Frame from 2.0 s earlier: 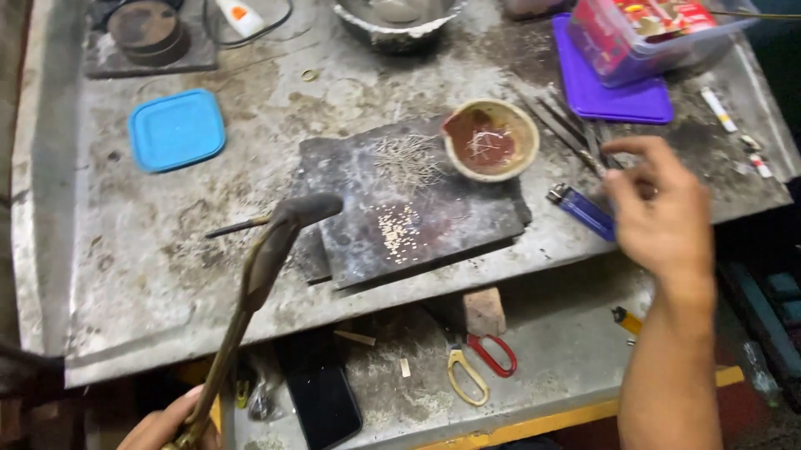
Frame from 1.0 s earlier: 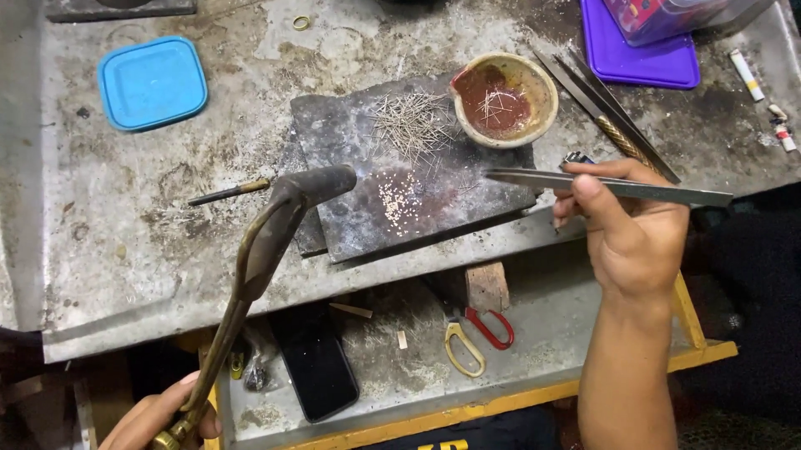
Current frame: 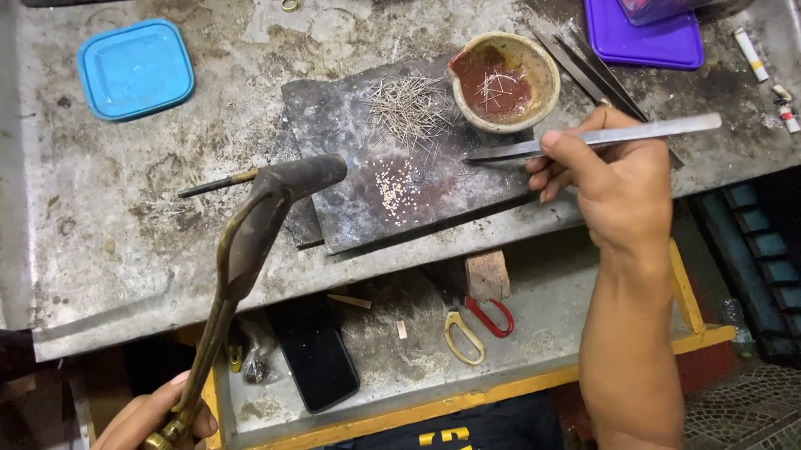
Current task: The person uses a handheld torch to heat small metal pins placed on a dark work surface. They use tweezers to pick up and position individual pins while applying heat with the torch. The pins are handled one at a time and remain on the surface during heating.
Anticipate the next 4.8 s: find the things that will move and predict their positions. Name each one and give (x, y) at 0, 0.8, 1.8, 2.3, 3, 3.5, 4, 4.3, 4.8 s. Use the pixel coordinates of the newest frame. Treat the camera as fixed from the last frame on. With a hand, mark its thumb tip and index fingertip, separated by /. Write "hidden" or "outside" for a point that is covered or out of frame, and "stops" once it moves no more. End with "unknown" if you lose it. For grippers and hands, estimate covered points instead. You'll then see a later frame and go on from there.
brass gas torch: (227, 297) (317, 311) (325, 296) (326, 295) (326, 294) (327, 291) (310, 294) (270, 299) (247, 294)
long steel tweezers: (593, 139) (557, 199) (546, 199) (547, 197) (544, 200) (541, 201) (573, 186) (612, 130) (616, 178)
left hand: outside/(199, 368) (214, 432)/(263, 365) (231, 402)/(263, 347) (229, 399)/(265, 346) (227, 396)/(265, 344) (229, 391)/(266, 340) (211, 435)/(254, 362) (203, 441)/(214, 366) outside/(211, 361)
right hand: (544, 134)/(561, 152) (526, 192)/(541, 191) (514, 191)/(527, 189) (516, 188)/(529, 187) (511, 192)/(524, 190) (507, 193)/(520, 190) (546, 176)/(555, 183) (577, 105)/(599, 115) (572, 178)/(597, 162)

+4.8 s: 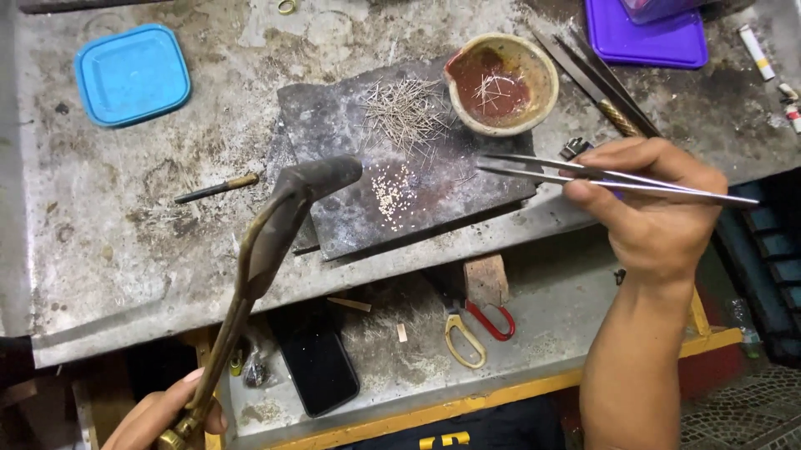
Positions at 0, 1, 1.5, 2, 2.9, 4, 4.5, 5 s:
brass gas torch: (244, 297) (249, 301) (302, 302) (331, 311) (338, 306) (340, 298) (342, 296) (318, 308)
long steel tweezers: (616, 181) (596, 128) (618, 160) (583, 235) (561, 205) (560, 208) (559, 209) (584, 191)
left hand: outside/(208, 364) outside/(204, 367) outside/(250, 370) (234, 425)/(268, 368) (238, 417)/(273, 358) (245, 405)/(275, 353) (244, 398)/(279, 352) (228, 444)/(255, 366)
right hand: (570, 182)/(596, 165) (541, 181)/(545, 137) (576, 157)/(620, 164) (558, 225)/(594, 225) (533, 195)/(572, 198) (529, 198)/(565, 202) (529, 201)/(563, 202) (563, 178)/(590, 186)

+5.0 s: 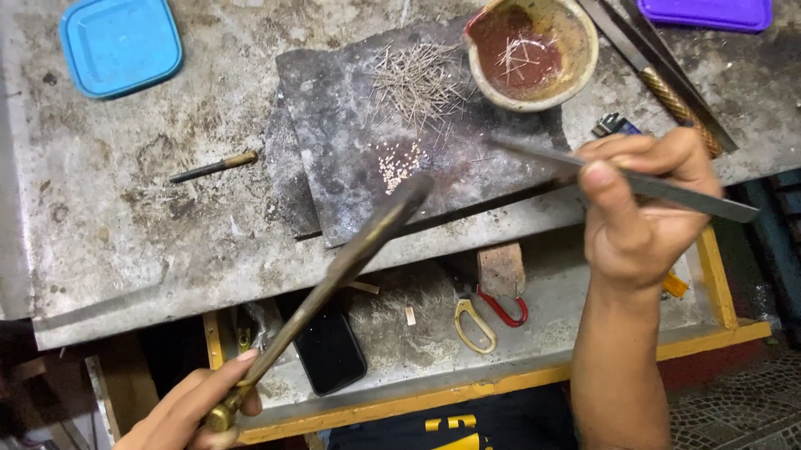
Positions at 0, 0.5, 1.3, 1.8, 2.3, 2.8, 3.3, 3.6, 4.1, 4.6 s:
brass gas torch: (322, 294) (286, 286) (339, 289) (336, 298) (332, 308) (328, 318) (329, 317) (330, 317) (337, 315) (303, 312)
long steel tweezers: (621, 177) (671, 149) (632, 207) (593, 203) (572, 212) (569, 211) (574, 209) (570, 212) (567, 213) (637, 166)
left hand: (230, 431)/(256, 354) (230, 441)/(225, 353) (267, 403)/(278, 341) unknown
right hand: (597, 162)/(628, 172) (603, 166)/(661, 137) (600, 201)/(634, 200) (562, 200)/(596, 200) (539, 203)/(577, 209) (540, 201)/(576, 206) (546, 196)/(579, 203) (541, 199)/(577, 206) (536, 203)/(572, 207) (619, 147)/(647, 163)

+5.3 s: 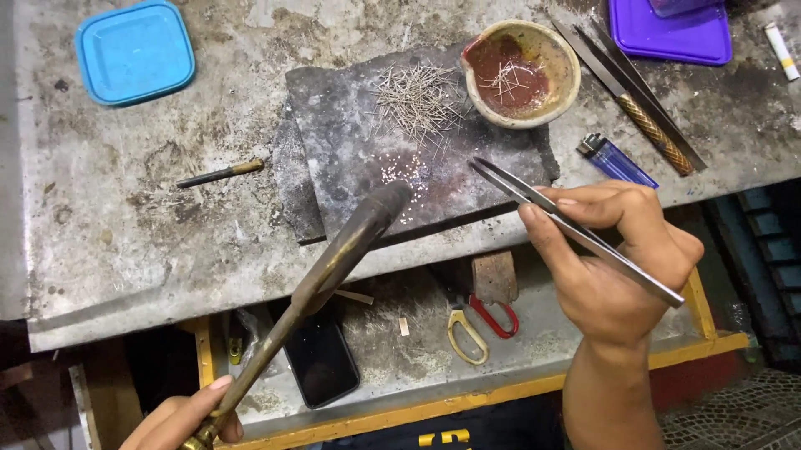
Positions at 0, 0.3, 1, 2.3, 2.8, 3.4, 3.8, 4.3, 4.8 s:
brass gas torch: (294, 312) (310, 315) (333, 305) (334, 304) (335, 303) (335, 302) (318, 310) (281, 300) (272, 291)
long steel tweezers: (577, 231) (578, 235) (582, 252) (564, 217) (562, 218) (561, 218) (604, 185) (612, 175) (520, 195)
left hand: outside/(230, 373) (236, 449)/(245, 375) (234, 422)/(273, 359) (228, 416)/(265, 360) (230, 413)/(267, 359) (232, 411)/(268, 358) (221, 443)/(256, 365) (218, 446)/(222, 362) outside/(209, 364)
right hand: (524, 199)/(567, 218) (529, 204)/(566, 225) (563, 243)/(599, 248) (539, 203)/(571, 215) (536, 203)/(569, 216) (534, 205)/(566, 216) (592, 169)/(621, 188) (581, 159)/(623, 162) (479, 202)/(509, 186)

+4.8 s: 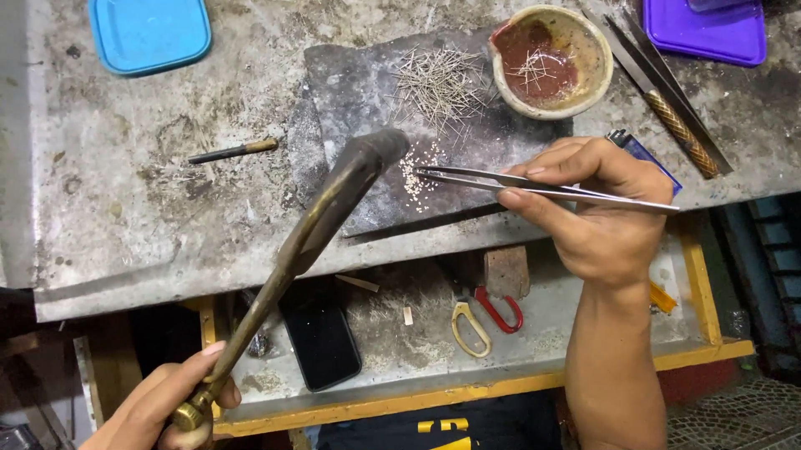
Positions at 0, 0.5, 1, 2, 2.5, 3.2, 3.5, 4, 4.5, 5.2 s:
long steel tweezers: (548, 190) (543, 199) (574, 188) (565, 195) (579, 192) (564, 196) (573, 196) (570, 197) (563, 201) (574, 203)
right hand: (505, 196)/(537, 180) (501, 207)/(536, 192) (534, 189)/(568, 182) (528, 208)/(564, 187) (542, 202)/(578, 184) (526, 210)/(561, 191) (539, 210)/(572, 193) (540, 209)/(572, 190) (532, 212)/(566, 194) (544, 218)/(578, 198)

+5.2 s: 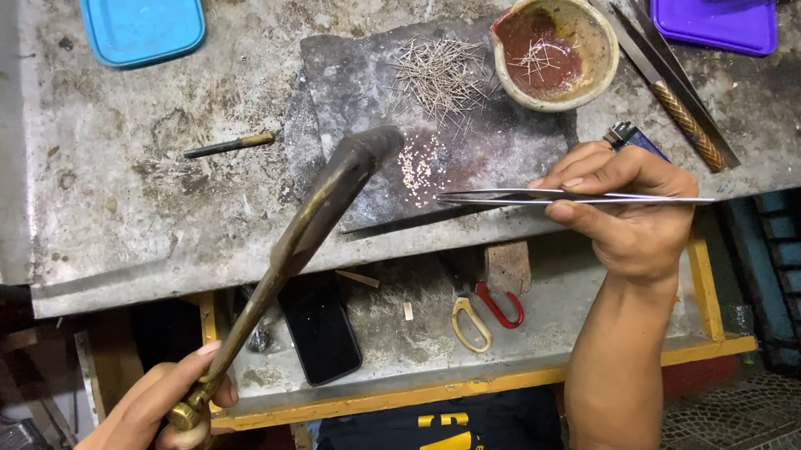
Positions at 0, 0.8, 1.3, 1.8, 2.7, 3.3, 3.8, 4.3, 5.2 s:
brass gas torch: (278, 273) (278, 272) (277, 273) (276, 272) (271, 274) (274, 272) (307, 282) (289, 273) (345, 275)
long steel tweezers: (576, 198) (584, 191) (577, 187) (576, 186) (617, 167) (597, 151) (604, 156) (595, 144) (588, 180)
left hand: (207, 435)/(216, 344) (204, 431)/(216, 343) (204, 433)/(214, 347) (203, 430)/(214, 347) (199, 432)/(209, 347) (206, 431)/(213, 344) (208, 427)/(239, 349) (210, 428)/(228, 343) (245, 389)/(277, 328)
right hand: (545, 213)/(579, 192) (555, 200)/(588, 184) (547, 195)/(577, 180) (545, 195)/(576, 179) (595, 155)/(624, 163) (574, 127)/(599, 150) (581, 136)/(609, 156) (571, 123)/(592, 146) (573, 163)/(598, 178)

